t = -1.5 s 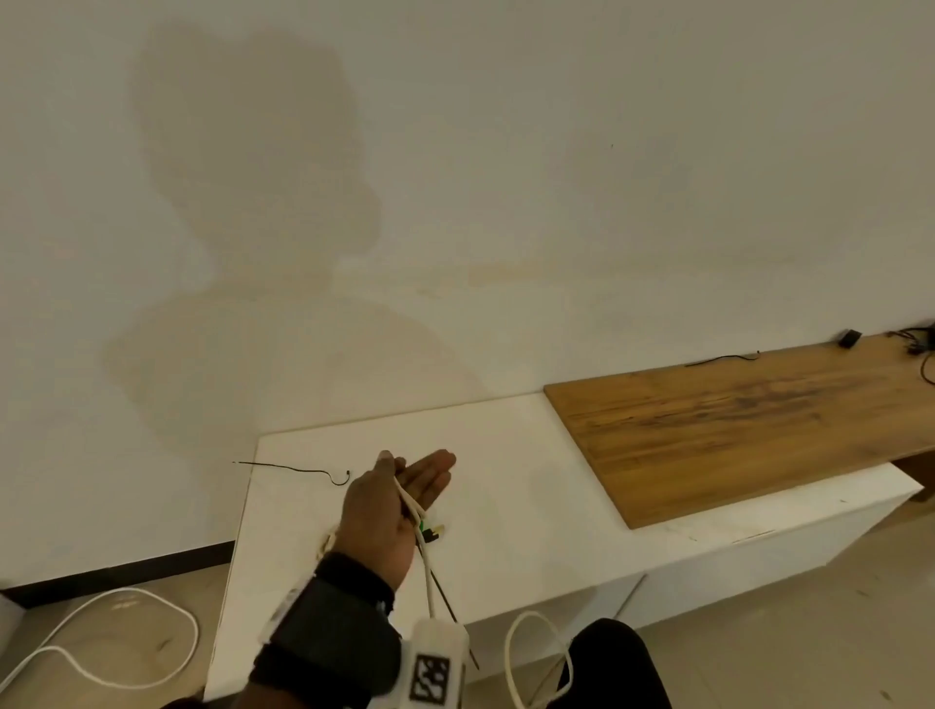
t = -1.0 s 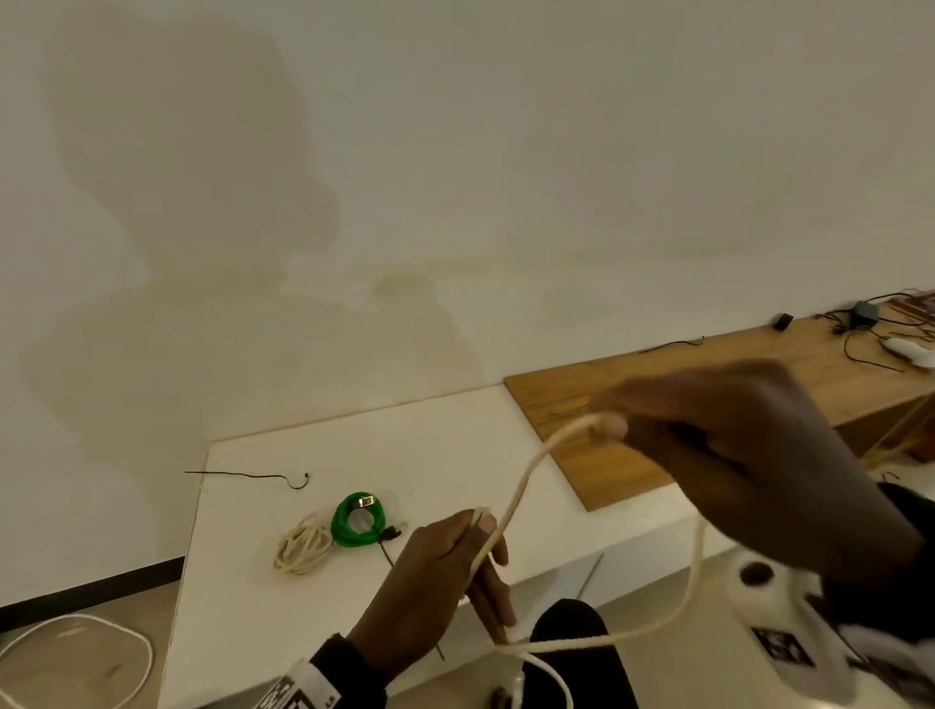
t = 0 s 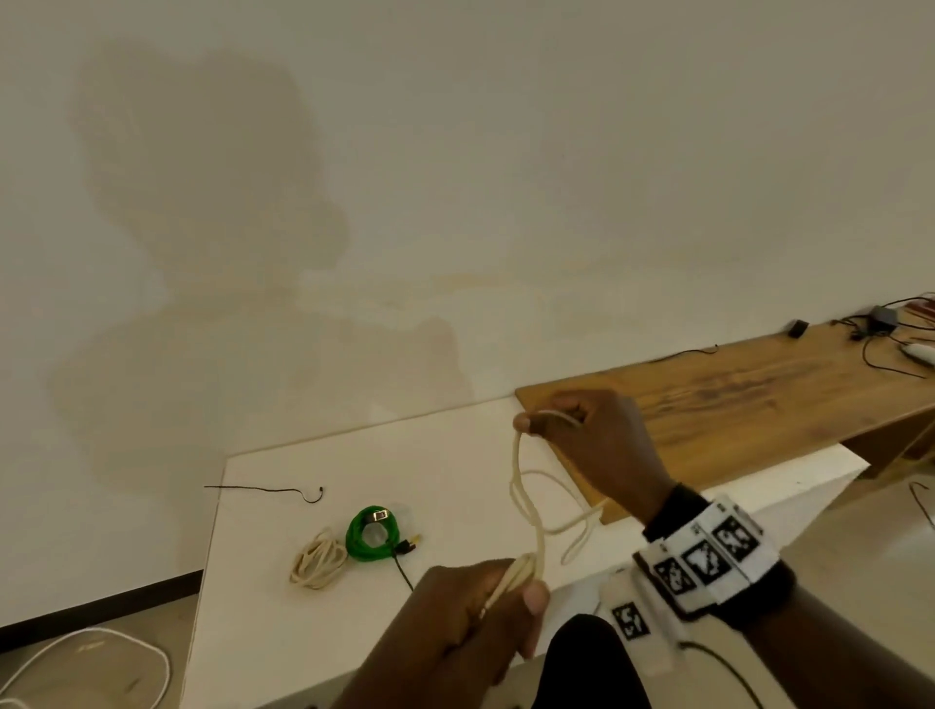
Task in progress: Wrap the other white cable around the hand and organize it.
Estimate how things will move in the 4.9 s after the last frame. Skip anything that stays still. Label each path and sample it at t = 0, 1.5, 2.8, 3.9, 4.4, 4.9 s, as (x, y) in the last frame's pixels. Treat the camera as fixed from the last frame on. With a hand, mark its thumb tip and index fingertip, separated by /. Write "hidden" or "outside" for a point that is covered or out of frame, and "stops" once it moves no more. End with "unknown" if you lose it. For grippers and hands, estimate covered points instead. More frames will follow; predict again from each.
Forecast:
white network cable: (522, 563) (452, 540) (445, 567) (398, 547) (491, 531) (435, 469)
left hand: (550, 582)/(526, 652) (464, 527)/(491, 561) (453, 512)/(448, 568) (411, 450)/(424, 494) (481, 510)/(487, 594) (398, 410)/(451, 471)
right hand: (515, 415)/(536, 438) (454, 607)/(447, 604) (498, 639)/(473, 645) outside/(420, 665) (503, 483)/(499, 492) (483, 587)/(468, 618)

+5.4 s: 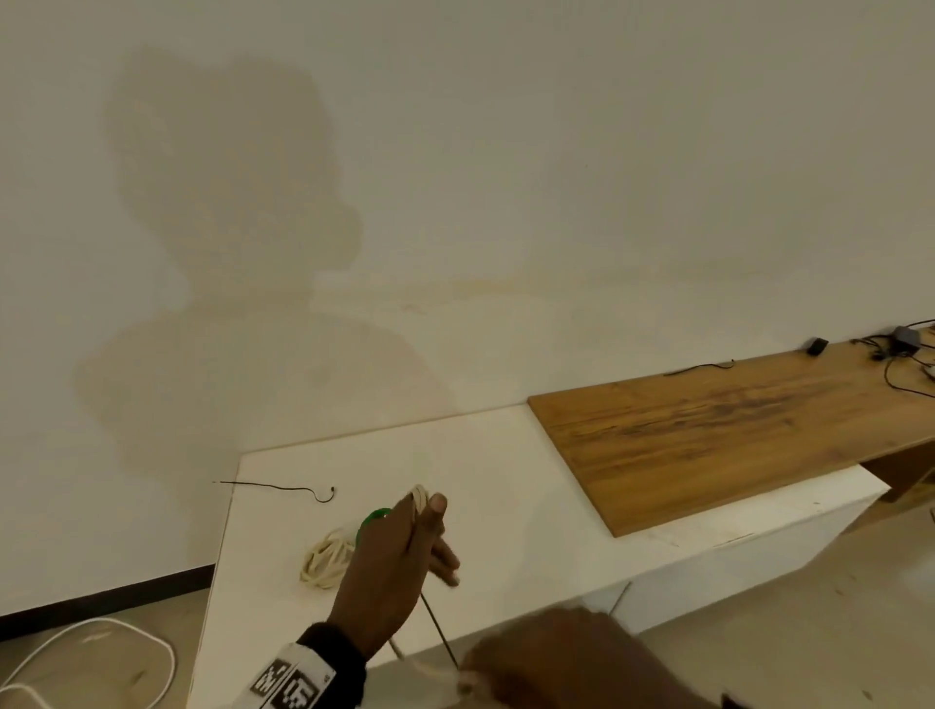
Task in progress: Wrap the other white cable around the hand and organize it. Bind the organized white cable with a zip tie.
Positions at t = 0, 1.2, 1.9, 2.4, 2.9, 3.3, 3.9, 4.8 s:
white network cable: (421, 506) (469, 557) (445, 536) (275, 528) (207, 514) (214, 521) (300, 507) (461, 556)
green coiled cable: (373, 520) (373, 520) (373, 520) (356, 526) (379, 538) stops
black zip tie: (282, 488) (282, 488) (282, 488) (282, 488) (282, 488) (261, 484) (362, 485) (474, 570)
left hand: (447, 498)/(442, 544) (435, 498)/(479, 575) (443, 524)/(445, 537) (266, 510)/(263, 525) (195, 497)/(198, 511) (200, 502)/(203, 516) (288, 486)/(291, 502) (454, 534)/(464, 544)
right hand: (467, 672)/(451, 649) (494, 534)/(465, 534) (443, 521)/(460, 540) (312, 546)/(338, 509) (307, 471)/(315, 469) (295, 484)/(301, 489) (395, 506)/(387, 501) (481, 636)/(482, 618)

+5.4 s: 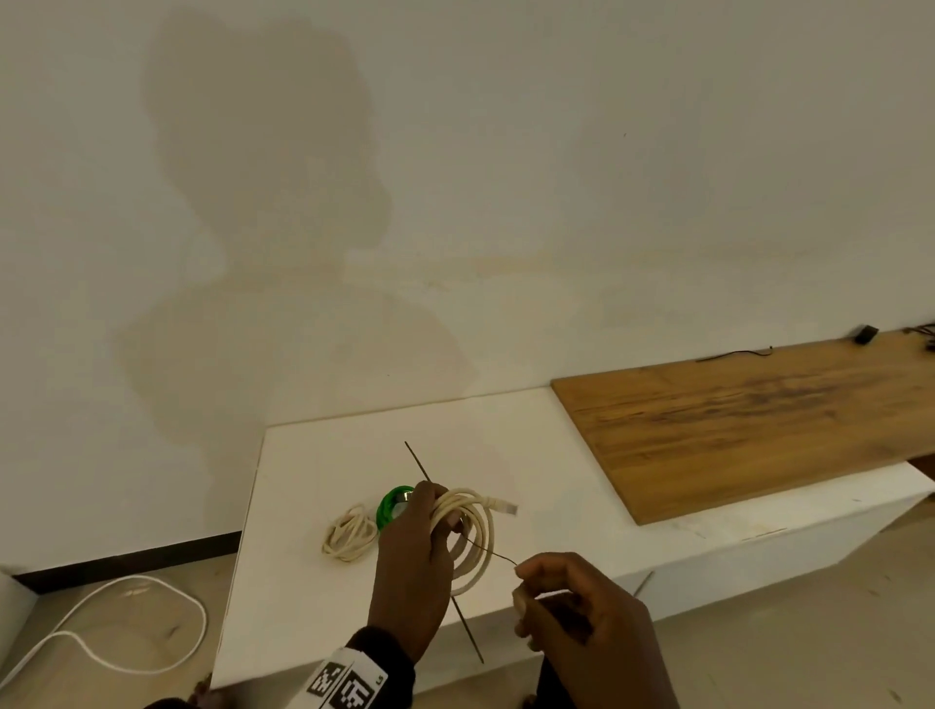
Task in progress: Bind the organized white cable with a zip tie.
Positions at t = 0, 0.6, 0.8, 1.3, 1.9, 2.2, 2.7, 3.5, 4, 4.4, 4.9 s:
white network cable: (463, 538) (509, 595) (498, 600) (476, 593) (459, 576) (449, 585) (478, 609) (490, 622) (490, 623) (502, 618) (486, 620)
black zip tie: (470, 538) (542, 573) (525, 577) (496, 576) (478, 575) (471, 597) (498, 590) (496, 578) (498, 580) (507, 594) (510, 584)
left hand: (445, 516)/(462, 520) (455, 672)/(521, 567) (443, 693)/(512, 577) (431, 669)/(498, 540) (412, 651)/(473, 544) (402, 639)/(457, 544) (415, 649)/(474, 551) (440, 616)/(484, 549) (438, 624)/(484, 555) (439, 650)/(489, 550) outside/(493, 608)
right hand: (513, 607)/(513, 586) (581, 513)/(578, 486) (549, 529)/(583, 474) (544, 565)/(562, 506) (561, 593)/(535, 521) (548, 592)/(521, 527) (536, 559)/(556, 527) (528, 536)/(562, 524) (528, 537)/(562, 527) (512, 549)/(573, 504) (508, 544)/(500, 550)

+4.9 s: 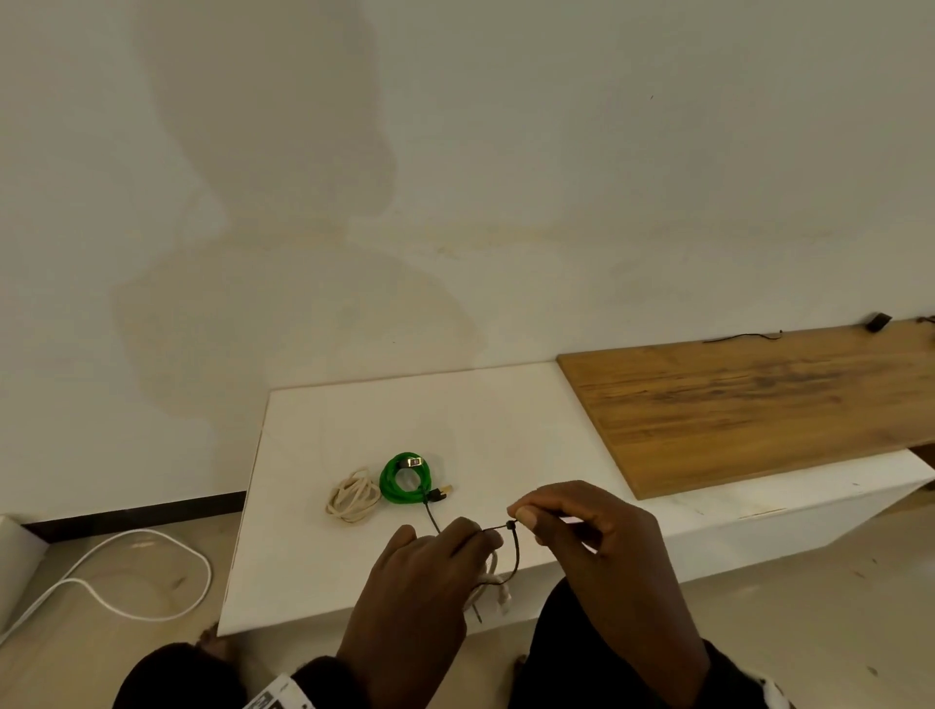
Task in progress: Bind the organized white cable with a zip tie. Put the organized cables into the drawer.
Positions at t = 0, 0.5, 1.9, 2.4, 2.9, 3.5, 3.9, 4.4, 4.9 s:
white network cable: (489, 582) (485, 571) (537, 630) (511, 541) (431, 513) (476, 525) (491, 500) (505, 495) (505, 495)
black zip tie: (516, 548) (524, 503) (592, 466) (584, 441) (402, 414) (458, 443) (484, 438) (491, 428) (491, 428)
left hand: (446, 668)/(498, 570) (480, 564)/(482, 531) (540, 602)/(539, 568) (508, 516)/(506, 511) (432, 489)/(420, 444) (354, 501)/(338, 494) (346, 490)/(345, 475) (372, 516)/(352, 467) (345, 573)/(340, 589)
right hand: (519, 508)/(510, 513) (569, 470)/(554, 476) (651, 362)/(636, 387) (562, 405)/(554, 394) (439, 510)/(438, 483) (487, 508)/(488, 518) (503, 486)/(505, 493) (518, 476)/(549, 473) (587, 621)/(568, 633)

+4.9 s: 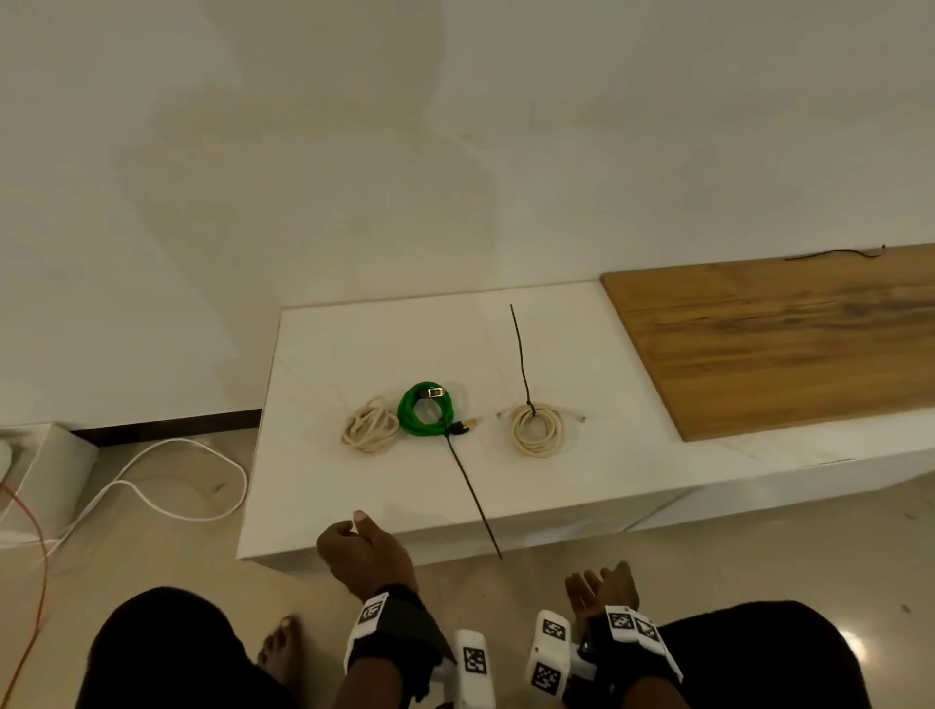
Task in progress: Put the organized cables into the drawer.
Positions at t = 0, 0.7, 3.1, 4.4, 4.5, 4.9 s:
white network cable: (536, 430) (536, 430) (536, 430) (536, 430) (536, 430) (523, 450)
loose off-white cable bundle: (371, 425) (371, 425) (371, 425) (371, 425) (371, 425) (384, 447)
white drawer: (446, 542) (459, 532) (460, 539) (476, 611) stops
left hand: (362, 507)/(358, 521) (365, 530)/(390, 517) (216, 580)/(248, 579) (388, 444)/(352, 384) (389, 446)/(356, 385) (398, 479)/(370, 430)
right hand: (618, 563)/(595, 570) (598, 501)/(564, 508) (593, 546)/(643, 496) (536, 435)/(542, 387) (524, 438)/(533, 379) (513, 482)/(511, 426)

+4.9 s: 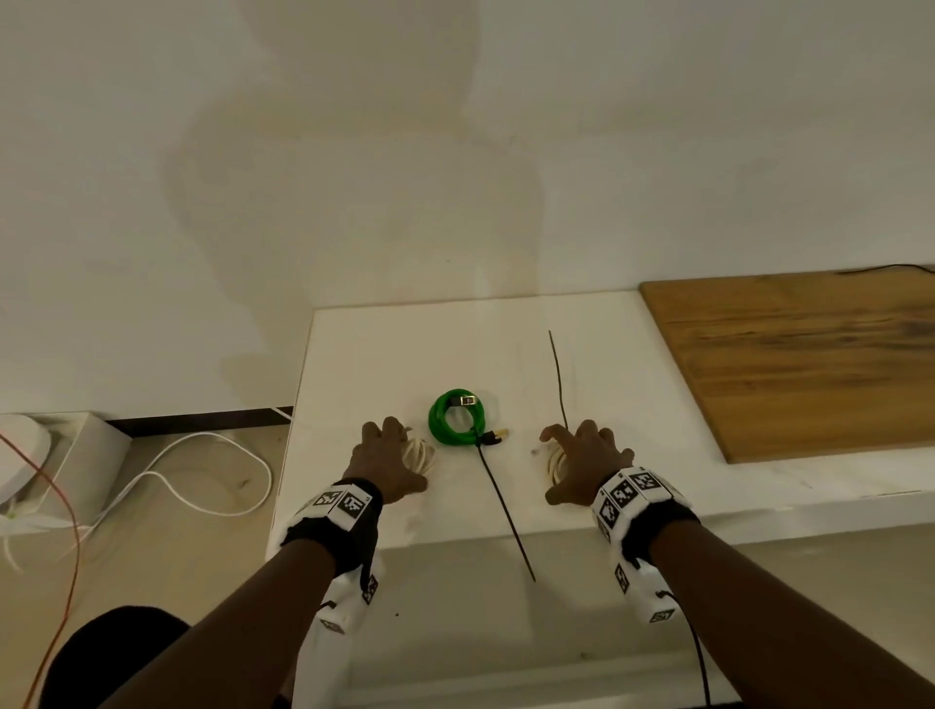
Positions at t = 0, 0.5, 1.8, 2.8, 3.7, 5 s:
white network cable: (557, 463) (597, 615) (562, 564) (562, 564) (562, 564) hidden
loose off-white cable bundle: (416, 455) (495, 633) hidden (432, 582) (432, 582) hidden
green coiled cable: (457, 417) (457, 417) (457, 417) (532, 643) (520, 592) hidden
black zip tie: (558, 380) (593, 507) (570, 543) (570, 543) (570, 543) hidden
white drawer: (504, 621) (504, 621) (504, 621) (504, 621) (504, 621) (499, 578)
left hand: (428, 488)/(401, 436) (476, 675)/(486, 586) (521, 542)/(511, 543) (435, 496)/(435, 493) (468, 517)/(461, 467) (427, 607)/(426, 498)
right hand: (547, 497)/(545, 438) (629, 655)/(611, 605) (507, 452)/(506, 421) (562, 663)/(558, 638) outside/(564, 662) (525, 574)/(512, 487)

